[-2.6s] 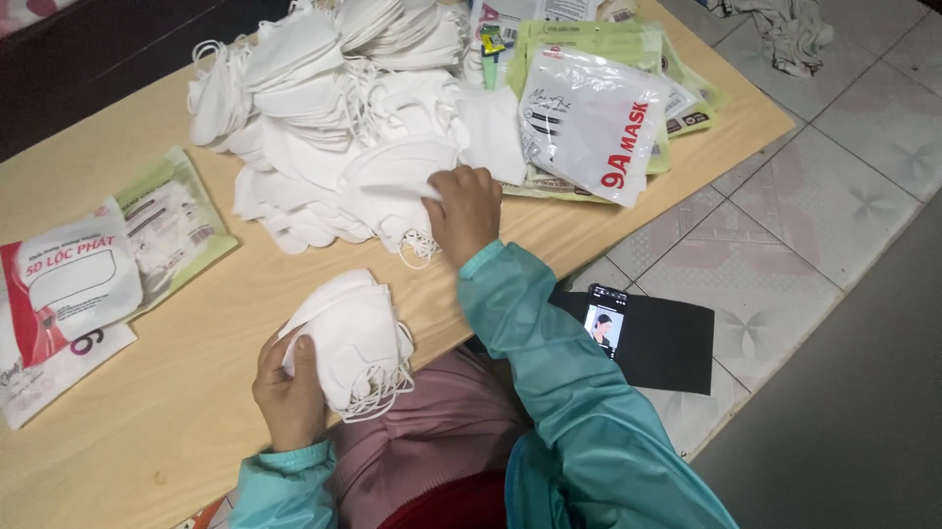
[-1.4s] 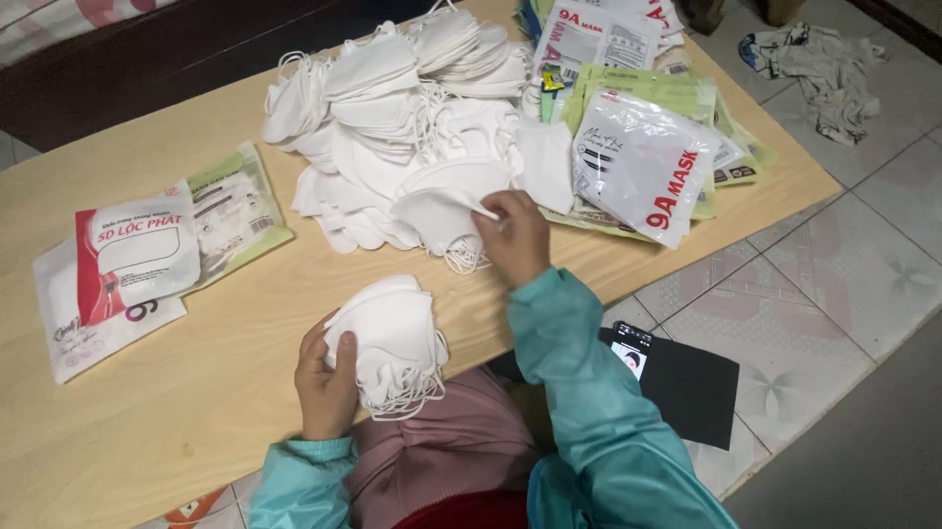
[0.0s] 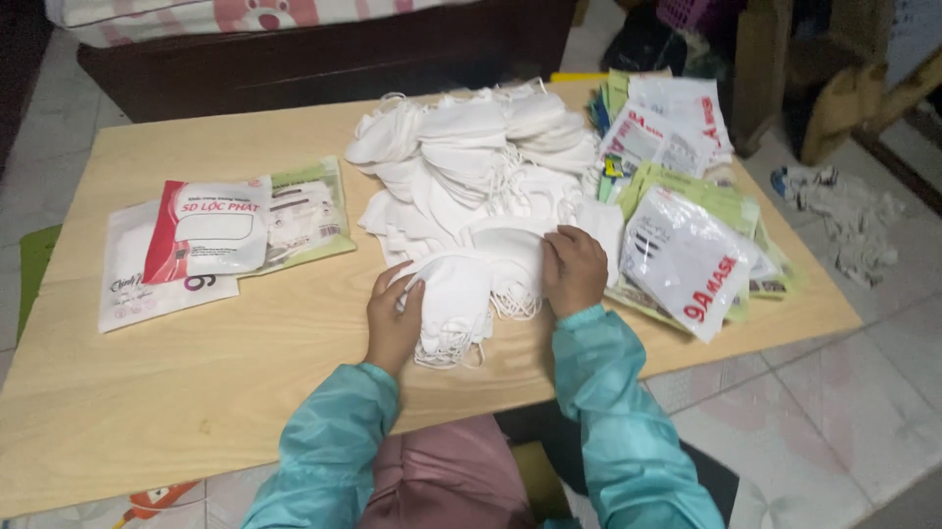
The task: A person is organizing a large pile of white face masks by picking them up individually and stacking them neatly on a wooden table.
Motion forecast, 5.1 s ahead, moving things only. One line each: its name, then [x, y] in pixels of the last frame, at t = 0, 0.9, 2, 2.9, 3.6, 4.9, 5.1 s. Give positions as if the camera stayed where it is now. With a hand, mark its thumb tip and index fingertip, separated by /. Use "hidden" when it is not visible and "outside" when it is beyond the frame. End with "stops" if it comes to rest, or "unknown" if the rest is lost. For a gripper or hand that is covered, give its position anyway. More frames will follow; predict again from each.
stack of white face masks: [450, 303] [409, 296] [367, 288] [339, 288] [359, 366] [371, 379] [365, 375]
left hand: [422, 282]/[425, 273] [391, 282]/[373, 253] [333, 283]/[336, 267] [309, 280]/[309, 261] [327, 365]/[322, 340] [339, 368]/[332, 346] [333, 368]/[331, 341]
right hand: [546, 242]/[546, 236] [446, 258]/[441, 257] [441, 275]/[446, 277] [422, 310]/[437, 296] [424, 297]/[425, 294] [455, 308]/[467, 290] [458, 307]/[467, 299]

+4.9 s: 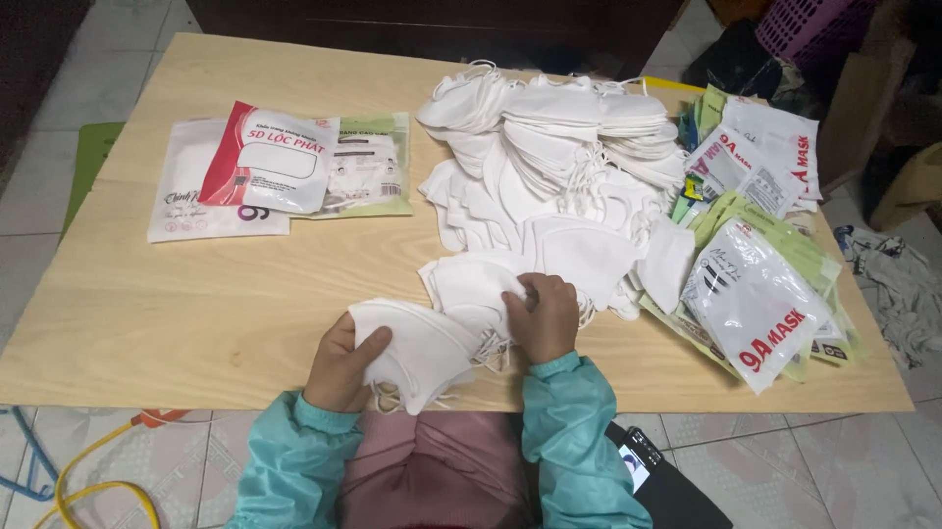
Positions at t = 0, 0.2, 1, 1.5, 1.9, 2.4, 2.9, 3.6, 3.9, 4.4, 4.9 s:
stack of white face masks: [415, 350] [412, 345] [412, 350] [419, 357] [414, 355] [384, 319] [405, 327] [390, 306] [382, 313] [410, 313] [406, 310]
left hand: [387, 333]/[382, 309] [384, 332]/[383, 303] [383, 329]/[377, 310] [401, 336]/[399, 291] [380, 331]/[374, 313] [353, 308]/[298, 269] [381, 315]/[377, 294] [371, 317]/[365, 299] [318, 297]/[371, 297] [378, 322]/[373, 289] [375, 319]/[385, 302]
right hand: [506, 297]/[522, 282] [518, 298]/[528, 293] [502, 303]/[523, 277] [498, 318]/[511, 313] [505, 301]/[514, 285] [527, 277]/[535, 270] [442, 320]/[451, 307] [539, 261]/[544, 254] [508, 294]/[505, 284] [496, 289]/[521, 265] [532, 276]/[539, 268]

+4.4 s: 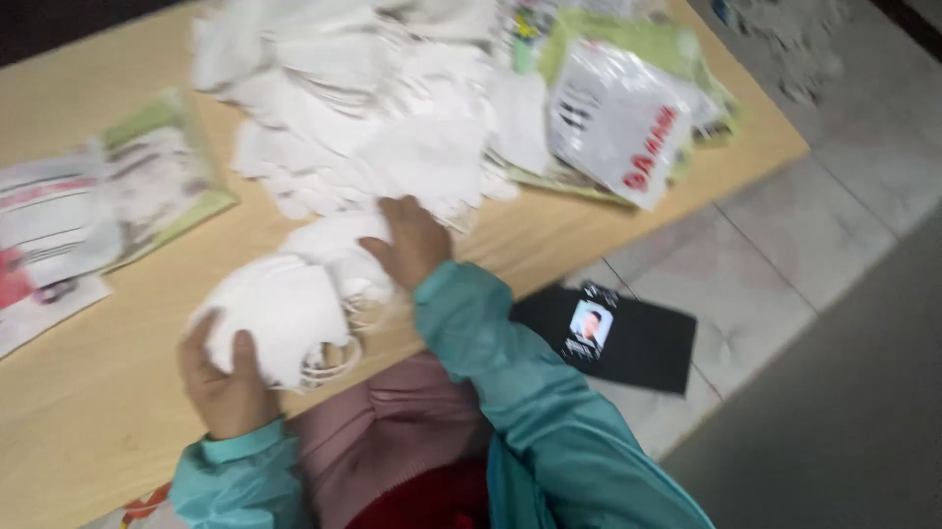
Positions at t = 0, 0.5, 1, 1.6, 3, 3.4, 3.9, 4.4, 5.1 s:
stack of white face masks: [277, 316] [273, 315] [271, 314] [277, 314] [284, 317] [282, 316] [277, 330] [280, 323] [272, 337]
left hand: [244, 344]/[216, 315] [240, 343]/[239, 320] [238, 332]/[236, 313] [235, 333]/[229, 316] [244, 339]/[210, 314] [243, 337]/[242, 318] [235, 334]/[245, 318] [224, 323]/[236, 318] [213, 339]/[234, 338]
right hand: [367, 241]/[382, 202] [380, 215]/[384, 202] [319, 287]/[320, 262] [371, 242]/[375, 239] [380, 254]/[386, 230] [382, 250]/[389, 237] [385, 254]/[393, 225] [331, 295]/[339, 277] [359, 273]/[372, 259]

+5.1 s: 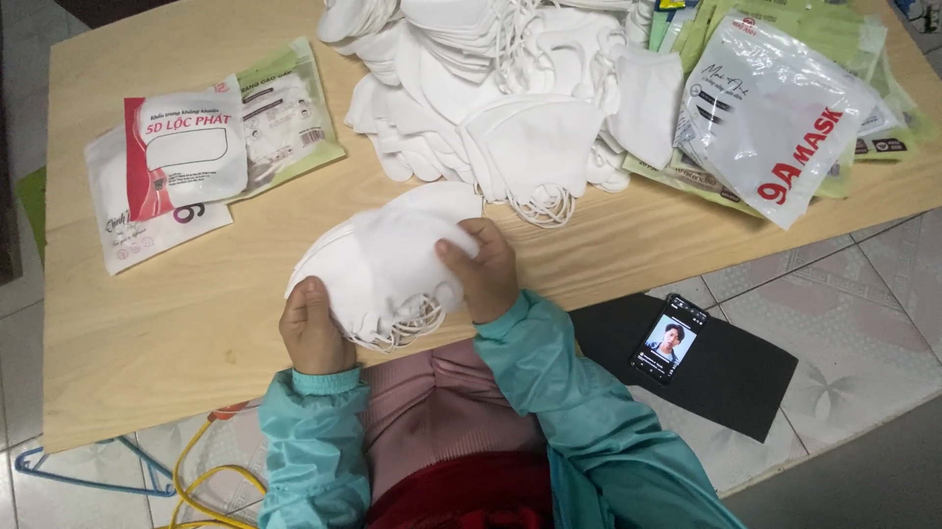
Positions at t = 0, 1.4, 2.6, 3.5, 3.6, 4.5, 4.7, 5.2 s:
stack of white face masks: [353, 287] [393, 258] [420, 224] [420, 228] [420, 227] [416, 228] stops
left hand: [304, 278]/[321, 281] [354, 247]/[361, 242] [373, 219]/[388, 213] [374, 226]/[380, 246] [375, 228]/[378, 241] [344, 218]/[369, 212] [380, 225]/[371, 211] [376, 223]/[380, 199]
right hand: [441, 241]/[456, 230] [494, 215]/[491, 184] [454, 221]/[477, 182] [472, 216]/[486, 221] [473, 215]/[484, 217] [515, 200]/[510, 186] [523, 190]/[513, 178] [461, 211]/[461, 195]

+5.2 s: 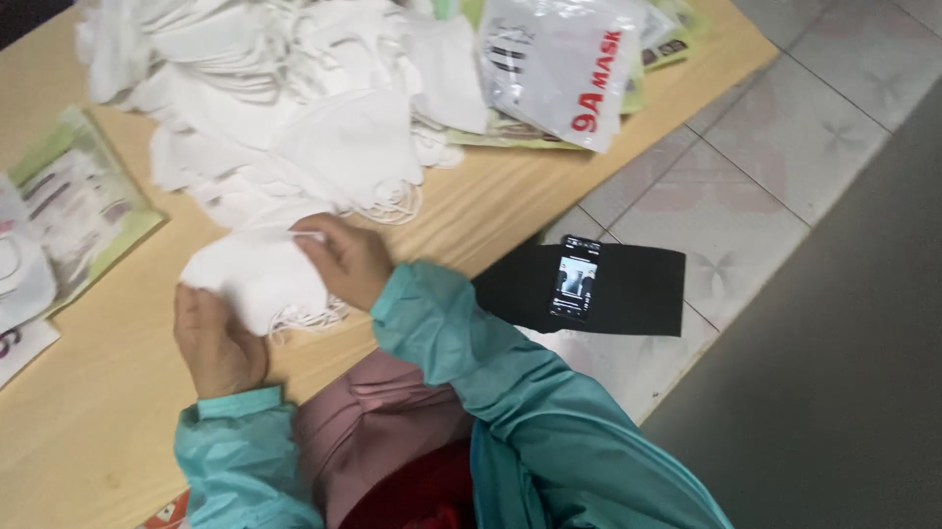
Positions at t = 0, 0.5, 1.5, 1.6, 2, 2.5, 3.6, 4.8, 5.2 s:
stack of white face masks: [253, 279] [200, 296] [213, 364] [209, 367] [218, 360] [247, 337] [236, 345] [243, 348] [235, 356]
left hand: [206, 289]/[206, 262] [196, 304]/[162, 262] [177, 388]/[152, 374] [175, 391]/[151, 377] [164, 379]/[170, 357] [203, 364]/[209, 347] [222, 371]/[202, 350] [211, 365]/[217, 358] [203, 379]/[139, 358]
right hand: [303, 244]/[295, 229] [311, 254]/[315, 225] [307, 232]/[308, 223] [304, 234]/[299, 222] [304, 265]/[303, 246] [312, 249]/[310, 240] [332, 251]/[333, 224] [293, 283]/[296, 262] [290, 279]/[295, 268]

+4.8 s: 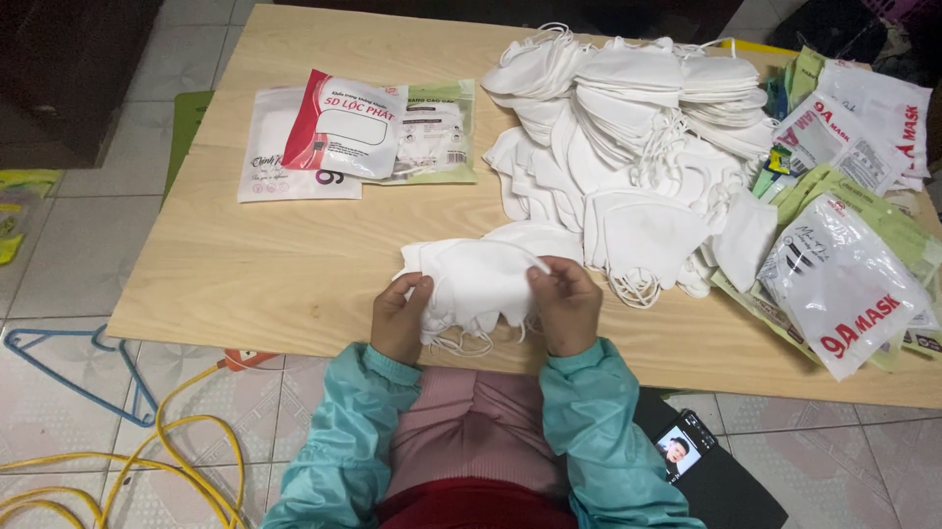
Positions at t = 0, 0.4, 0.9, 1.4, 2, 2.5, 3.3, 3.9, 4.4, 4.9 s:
left hand: [423, 280]/[429, 278] [433, 287]/[409, 243] [426, 287]/[430, 271] [426, 286]/[430, 270] [418, 285]/[421, 268] [431, 285]/[425, 269] [413, 284]/[411, 266] [416, 283]/[400, 259] [410, 281]/[404, 266] [404, 278]/[415, 269]
right hand: [531, 272]/[540, 260] [526, 267]/[532, 263] [552, 276]/[587, 253] [550, 279]/[564, 265] [607, 264]/[608, 246] [492, 284]/[491, 272] [564, 265]/[564, 261] [524, 280]/[527, 256] [550, 272]/[550, 266] [493, 291]/[490, 284]

